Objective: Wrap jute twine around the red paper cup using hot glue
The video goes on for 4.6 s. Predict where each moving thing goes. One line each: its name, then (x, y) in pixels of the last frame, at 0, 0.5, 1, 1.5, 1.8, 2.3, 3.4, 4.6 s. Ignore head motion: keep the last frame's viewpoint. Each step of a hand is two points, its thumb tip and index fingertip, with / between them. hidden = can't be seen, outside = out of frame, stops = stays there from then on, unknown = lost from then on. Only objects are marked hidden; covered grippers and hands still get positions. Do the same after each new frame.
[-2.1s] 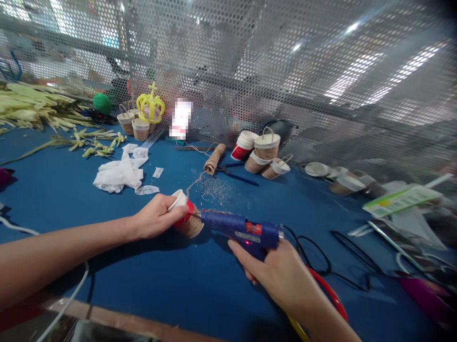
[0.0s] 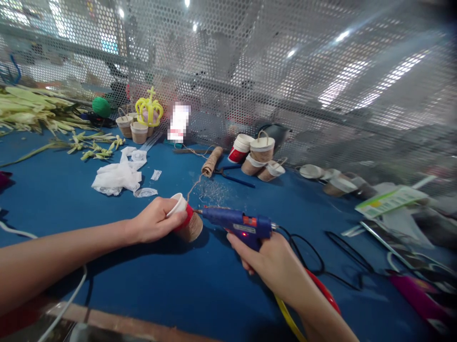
red paper cup partly wrapped in twine: (186, 219) (186, 219) (186, 222) (190, 231) stops
blue hot glue gun: (242, 226) (251, 210) (245, 196) (252, 203) stops
jute twine strand: (193, 187) (193, 187) (193, 187) (196, 190) (191, 198) (196, 203) (206, 212) (208, 202)
left hand: (185, 212)/(179, 227) (185, 212)/(176, 226) (185, 214)/(179, 227) (187, 225)/(177, 240) (187, 228)/(177, 243) (187, 223)/(178, 238) (192, 214)/(182, 230) (188, 220)/(175, 239)
right hand: (228, 233)/(244, 257) (239, 218)/(244, 223) (246, 196)/(257, 210) (194, 198)/(189, 204) (190, 207)/(190, 208) (199, 211)/(205, 214) (208, 205)/(209, 206) (199, 209)/(200, 213)

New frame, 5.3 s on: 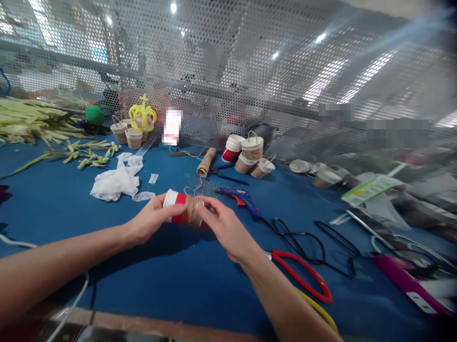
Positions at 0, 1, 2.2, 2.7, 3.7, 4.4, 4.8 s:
blue hot glue gun: (242, 199) (242, 199) (238, 208) (229, 231) (224, 236) (224, 236) (226, 231)
left hand: (184, 201)/(187, 205) (186, 199)/(189, 208) (184, 202)/(185, 219) (186, 201)/(188, 216) (186, 202)/(190, 213) (184, 200)/(187, 215) (183, 201)/(187, 215)
right hand: (196, 204)/(193, 199) (205, 224)/(202, 203) (225, 221)/(224, 226) (218, 237)/(223, 243) (218, 241)/(223, 248) (220, 241)/(224, 250) (219, 237)/(223, 243)

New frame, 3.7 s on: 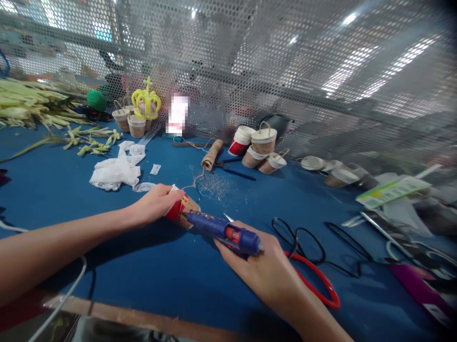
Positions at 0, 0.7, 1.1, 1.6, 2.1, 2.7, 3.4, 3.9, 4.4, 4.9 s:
blue hot glue gun: (228, 234) (228, 233) (231, 228) (233, 227) (238, 224) (241, 225) (232, 236) (240, 218) (240, 216) (238, 227)
left hand: (188, 195)/(192, 207) (186, 193)/(188, 208) (185, 194)/(189, 209) (186, 195)/(188, 210) (187, 197)/(185, 213) (187, 199)/(187, 215) (187, 197)/(194, 214) (186, 201)/(181, 220) (185, 201)/(179, 220) (187, 199)/(188, 215)
right hand: (221, 238)/(226, 246) (223, 238)/(227, 248) (223, 233)/(226, 240) (223, 233)/(225, 237) (224, 232)/(233, 243) (224, 234)/(238, 247) (223, 240)/(223, 243) (225, 226)/(240, 243) (225, 226)/(244, 247) (223, 236)/(232, 246)

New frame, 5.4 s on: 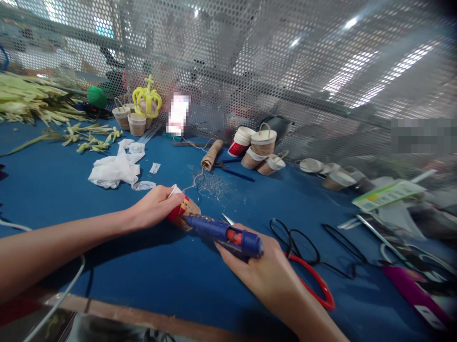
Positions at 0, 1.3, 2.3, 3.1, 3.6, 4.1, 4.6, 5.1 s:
red paper cup partly wrapped in twine: (183, 209) (182, 208) (185, 212) (185, 208) (190, 223) (190, 223) (191, 232) (194, 233)
blue hot glue gun: (230, 237) (227, 237) (240, 208) (244, 191) (252, 197) stops
jute twine strand: (193, 181) (193, 181) (193, 181) (193, 181) (200, 186) (210, 206) stops
left hand: (185, 197)/(189, 211) (185, 195)/(191, 210) (184, 201)/(173, 218) (181, 200)/(164, 213) (187, 218)/(172, 235) (193, 208)/(192, 219) (195, 215)/(192, 228) (197, 218)/(197, 233)
right hand: (222, 241)/(223, 246) (220, 241)/(223, 247) (225, 219)/(232, 236) (244, 189)/(249, 202) (194, 194)/(193, 194) (220, 192)/(217, 199) (216, 192)/(216, 200) (213, 194)/(212, 203)

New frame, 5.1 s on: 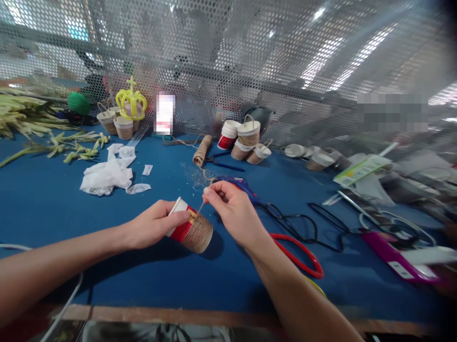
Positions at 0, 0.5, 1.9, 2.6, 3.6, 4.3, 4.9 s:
red paper cup partly wrapped in twine: (191, 227) (191, 227) (180, 197) (188, 217) (185, 223) (189, 216) (183, 212)
jute twine strand: (204, 199) (201, 198) (189, 173) (195, 188) (194, 202) (195, 189) (190, 179)
left hand: (192, 213)/(194, 227) (190, 216)/(187, 236) (175, 180)/(181, 191) (186, 208)/(183, 221) (189, 203)/(185, 215) (186, 205)/(187, 218) (188, 202)/(182, 211)
right hand: (205, 189)/(205, 197) (199, 194)/(202, 203) (189, 212)/(192, 185) (191, 200)/(193, 202) (196, 198)/(199, 204) (195, 200)/(190, 198) (182, 230)/(181, 199)

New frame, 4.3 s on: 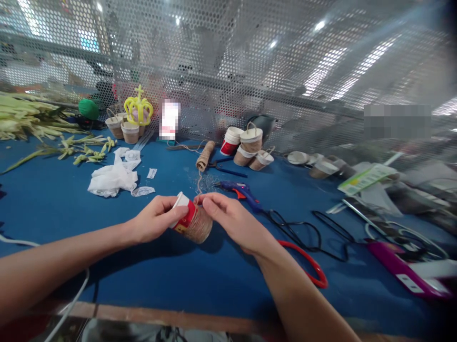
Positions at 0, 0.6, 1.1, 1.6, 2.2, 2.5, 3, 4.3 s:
red paper cup partly wrapped in twine: (192, 219) (186, 215) (182, 210) (183, 210) (182, 208) (182, 208) hidden (184, 210)
blue hot glue gun: (243, 192) (243, 192) (239, 190) (254, 174) (235, 218) (230, 223) (228, 225) (233, 220)
jute twine strand: (199, 193) (194, 183) stops
left hand: (190, 209)/(190, 221) (192, 206)/(185, 214) (184, 203)/(183, 211) (189, 201)/(177, 211) (186, 196)/(186, 205) (185, 196)/(186, 206) unknown
right hand: (199, 204)/(193, 202) (185, 233)/(185, 203) (241, 196)/(243, 196) (246, 187)/(248, 191) (220, 227)/(228, 234) (217, 230)/(225, 235) (218, 231)/(227, 238) (221, 229)/(234, 242)

